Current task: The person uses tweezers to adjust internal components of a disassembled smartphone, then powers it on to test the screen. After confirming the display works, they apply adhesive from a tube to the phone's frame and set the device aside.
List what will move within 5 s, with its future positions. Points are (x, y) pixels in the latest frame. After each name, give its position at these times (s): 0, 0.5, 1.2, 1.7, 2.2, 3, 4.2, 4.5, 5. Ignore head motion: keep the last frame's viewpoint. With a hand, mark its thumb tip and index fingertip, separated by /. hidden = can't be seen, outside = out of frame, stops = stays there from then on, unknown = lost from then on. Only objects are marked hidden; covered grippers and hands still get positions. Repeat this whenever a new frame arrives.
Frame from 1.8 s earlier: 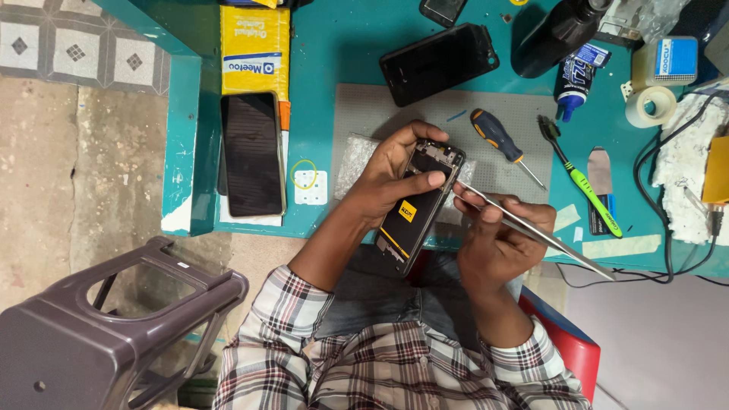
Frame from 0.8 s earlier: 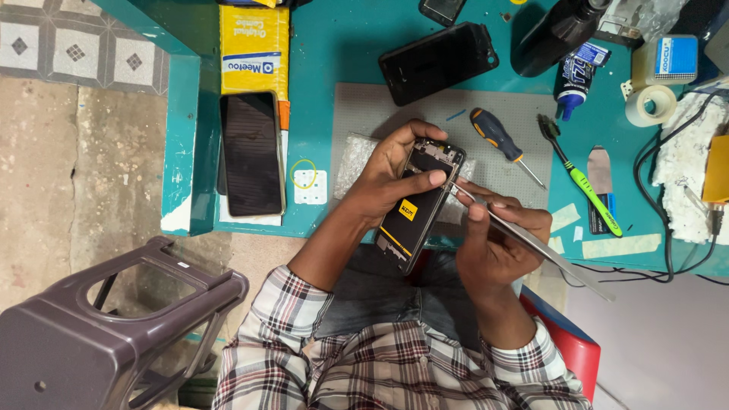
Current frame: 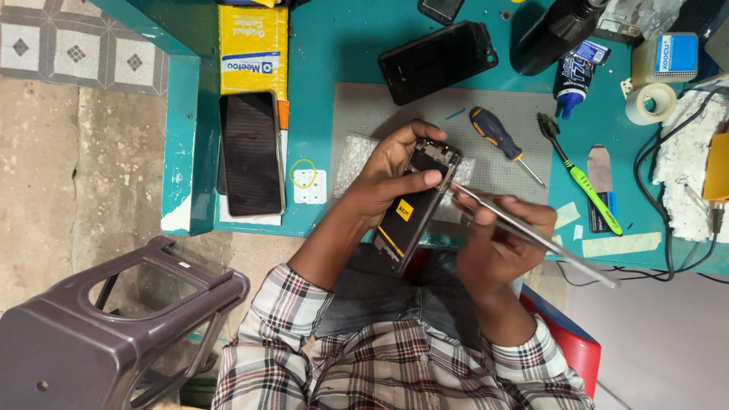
long metal tweezers: (538, 236) (526, 222) (522, 238) (521, 240) (521, 247) (533, 238) (580, 219) stops
right hand: (485, 207)/(509, 202) (480, 201)/(505, 190) (470, 211)/(497, 202) (471, 210)/(498, 203) (464, 209)/(493, 206) (483, 214)/(509, 205) (547, 185)/(563, 181) stops

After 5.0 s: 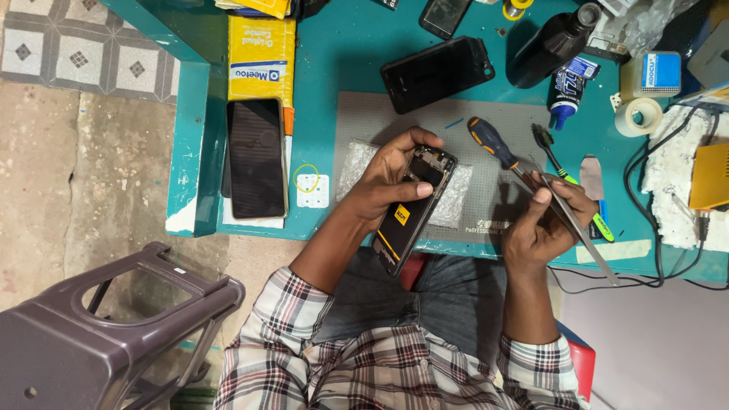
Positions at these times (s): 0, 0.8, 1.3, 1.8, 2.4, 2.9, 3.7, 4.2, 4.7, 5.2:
left hand: (431, 193)/(439, 147) (435, 193)/(440, 146) (441, 195)/(441, 148) (440, 196)/(441, 148) (446, 190)/(441, 145) (448, 184)/(441, 139) (449, 184)/(441, 141) (448, 185)/(440, 142) (449, 185)/(441, 140) (433, 178)/(429, 135)

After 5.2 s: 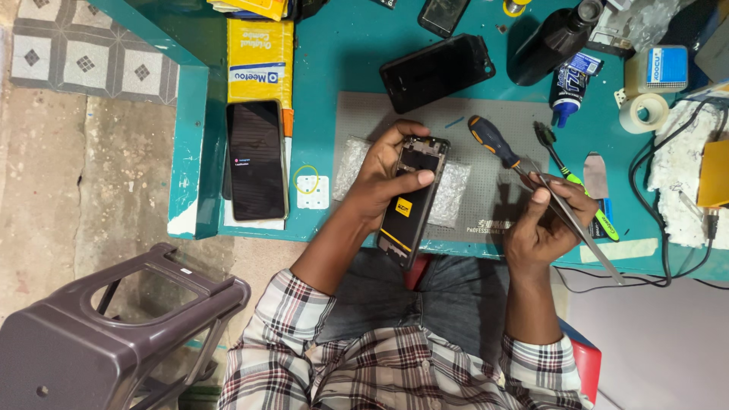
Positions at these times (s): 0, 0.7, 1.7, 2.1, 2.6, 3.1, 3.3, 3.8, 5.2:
long metal tweezers: (575, 224) (577, 223) (576, 222) (574, 221) (574, 221) (574, 221) (574, 221) (575, 221) (533, 158)
left hand: (432, 177)/(428, 133) (419, 185)/(426, 138) (419, 190)/(428, 144) (419, 194)/(428, 147) (421, 196)/(429, 149) (421, 197)/(431, 150) (420, 197)/(431, 149) (420, 197)/(430, 150) (415, 182)/(419, 137)
right hand: (539, 191)/(557, 187) (540, 192)/(556, 188) (537, 191)/(554, 187) (536, 191)/(554, 186) (536, 190)/(553, 185) (536, 189)/(554, 186) (536, 190)/(553, 185) (537, 190)/(553, 187) (535, 169)/(544, 165)

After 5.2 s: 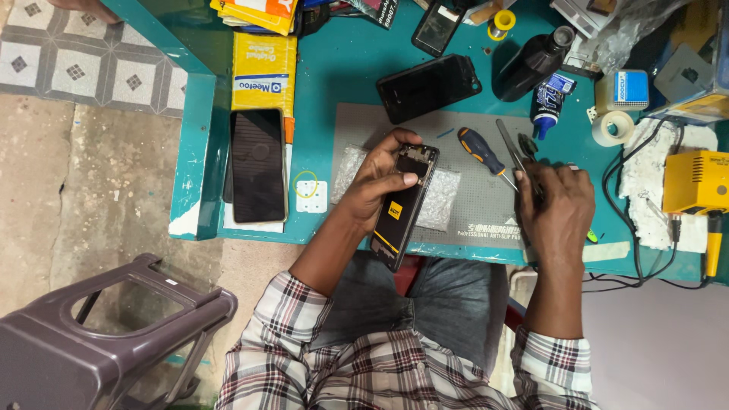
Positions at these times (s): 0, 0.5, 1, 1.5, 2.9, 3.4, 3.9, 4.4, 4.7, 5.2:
disassembled smartphone with yellow-labelled battery: (404, 206) (407, 201) (416, 184) (405, 191) (411, 184) (407, 186) (415, 181) (422, 169) (414, 176) (422, 190)
left hand: (416, 181)/(418, 141) (417, 175)/(415, 138) (394, 171)/(382, 142) (371, 193)/(354, 159) (395, 211)/(369, 168) (394, 211)/(360, 164) (393, 213)/(357, 163) (440, 180)/(424, 147) (432, 185)/(415, 148) (442, 209)/(429, 146)
right hand: (520, 173)/(527, 170) (446, 248)/(454, 218) (457, 206)/(461, 186) (447, 188)/(455, 176) (444, 215)/(465, 196) (423, 217)/(426, 190) (430, 217)/(438, 183) (449, 191)/(439, 185) (456, 191)/(454, 193) (444, 192)/(443, 188)

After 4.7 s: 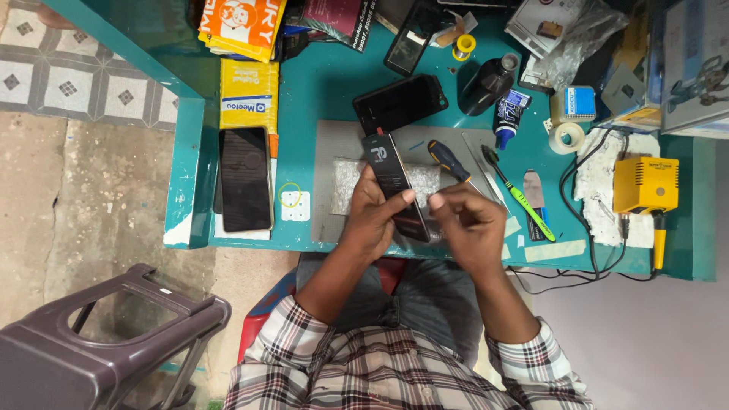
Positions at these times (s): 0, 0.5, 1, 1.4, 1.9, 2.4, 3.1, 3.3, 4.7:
disassembled smartphone with yellow-labelled battery: (396, 187) (404, 200) (405, 204) (405, 204) (408, 206) (405, 204) (401, 194) (404, 188) (417, 169)
left hand: (413, 195)/(397, 161) (422, 217)/(409, 159) (425, 221)/(413, 171) (426, 222)/(415, 173) (428, 223)/(416, 173) (424, 221)/(413, 175) (413, 200)/(402, 167) (367, 175)/(398, 169) (407, 211)/(394, 152)
right hand: (435, 200)/(433, 202) (424, 201)/(423, 198) (424, 205)/(425, 201) (423, 207)/(422, 205) (423, 208)/(425, 206) (424, 203)/(424, 202) (440, 190)/(431, 186) (450, 187)/(435, 179) (434, 197)/(439, 157)

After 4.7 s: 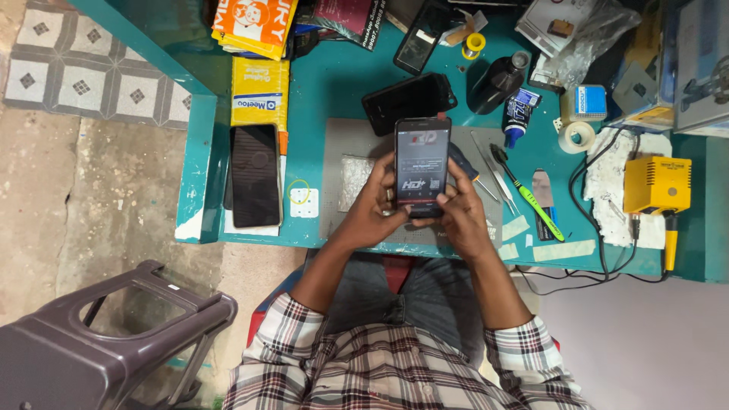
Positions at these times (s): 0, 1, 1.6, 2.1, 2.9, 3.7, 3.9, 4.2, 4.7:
left hand: (411, 209)/(399, 150) (404, 211)/(396, 154) (405, 201)/(394, 159) (411, 201)/(397, 168) (409, 201)/(394, 157) stops
right hand: (439, 196)/(444, 156) (437, 203)/(443, 159) (431, 205)/(445, 161) (422, 199)/(438, 171) (427, 196)/(437, 165) (423, 199)/(435, 162) (433, 195)/(434, 161) (421, 203)/(434, 161) (422, 202)/(434, 161)

